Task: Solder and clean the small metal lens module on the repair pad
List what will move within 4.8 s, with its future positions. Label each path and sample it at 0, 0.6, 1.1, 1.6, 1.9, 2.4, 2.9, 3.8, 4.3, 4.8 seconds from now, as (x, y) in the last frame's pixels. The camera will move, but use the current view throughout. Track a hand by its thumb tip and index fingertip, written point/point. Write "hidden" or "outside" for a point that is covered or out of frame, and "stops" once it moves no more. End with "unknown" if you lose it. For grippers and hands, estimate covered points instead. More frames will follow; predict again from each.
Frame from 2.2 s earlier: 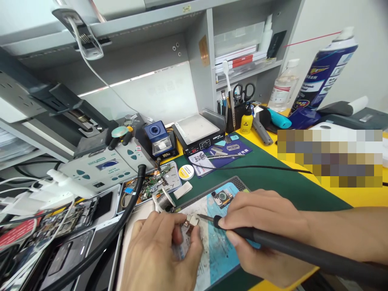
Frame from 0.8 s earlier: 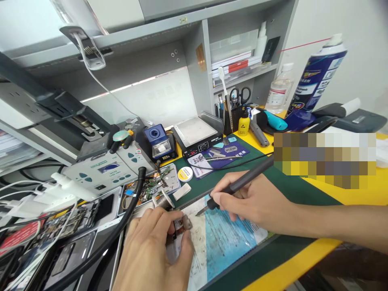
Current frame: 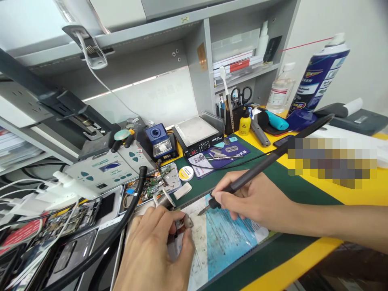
black soldering iron: (249, 175) (247, 163) (248, 164) (244, 168) (246, 175) (242, 179) (241, 180) (244, 185) (249, 190) (245, 186)
right hand: (214, 200)/(217, 199) (215, 182)/(221, 186) (218, 183)/(220, 184) (216, 182)/(221, 190) (217, 190)/(219, 192) (214, 196)/(215, 197) (214, 198)/(215, 197) (218, 208)/(215, 204) (218, 211)/(215, 208) (218, 207)/(216, 204)

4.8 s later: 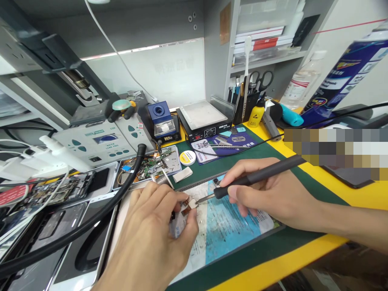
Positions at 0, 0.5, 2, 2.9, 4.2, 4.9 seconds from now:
black soldering iron: (261, 174) (260, 175) (263, 179) (271, 187) (287, 232) (260, 170)
right hand: (225, 193)/(223, 190) (225, 194)/(223, 192) (230, 196)/(222, 192) (235, 201)/(224, 199) (246, 218)/(230, 232) (227, 184)/(227, 185)

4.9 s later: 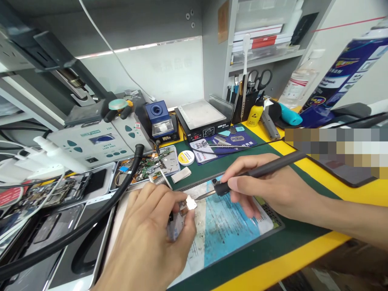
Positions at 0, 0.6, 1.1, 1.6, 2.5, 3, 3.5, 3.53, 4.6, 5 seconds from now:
black soldering iron: (259, 171) (260, 172) (261, 172) (261, 173) (265, 164) (267, 169) (267, 168) (267, 168) (269, 174) (273, 177)
left hand: (188, 211)/(186, 203) (189, 211)/(193, 203) (191, 211)/(194, 202) (191, 211)/(195, 202) (190, 212)/(193, 201) (187, 209)/(188, 199) (186, 210)/(187, 201) stops
right hand: (226, 185)/(225, 186) (225, 188)/(227, 189) (228, 191)/(229, 191) (227, 194)/(228, 192) (227, 180)/(232, 187) (231, 184)/(227, 183) (236, 186)/(228, 185) (235, 186)/(227, 185) (233, 193)/(227, 190) (234, 194)/(227, 193)

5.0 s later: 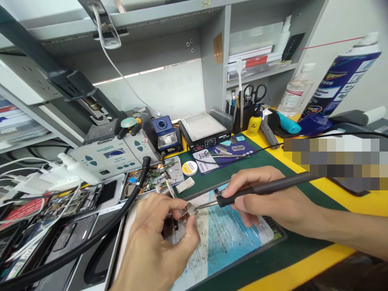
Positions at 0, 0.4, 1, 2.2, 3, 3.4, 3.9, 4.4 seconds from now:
black soldering iron: (267, 188) (263, 177) (258, 174) (261, 180) (262, 181) (261, 182) (262, 182) (261, 177)
right hand: (232, 204)/(226, 203) (229, 182)/(226, 190) (225, 177)/(228, 191) (234, 204)/(229, 197) (235, 205)/(229, 199) (236, 205)/(229, 201) (238, 208)/(232, 203) (234, 200)/(229, 191)

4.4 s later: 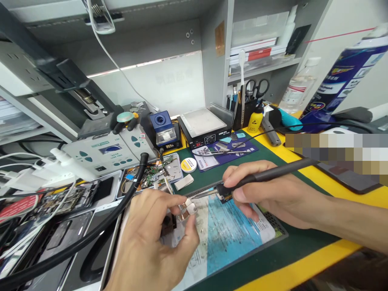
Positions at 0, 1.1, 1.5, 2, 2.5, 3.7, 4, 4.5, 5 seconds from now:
left hand: (187, 214)/(188, 204) (192, 221)/(193, 210) stops
right hand: (236, 198)/(231, 189) (224, 195)/(230, 195) (225, 200)/(231, 196) (226, 193)/(231, 194) (226, 195)/(232, 196) (227, 191)/(236, 194) (227, 191)/(236, 193) (228, 194)/(237, 196) (228, 197)/(236, 195)

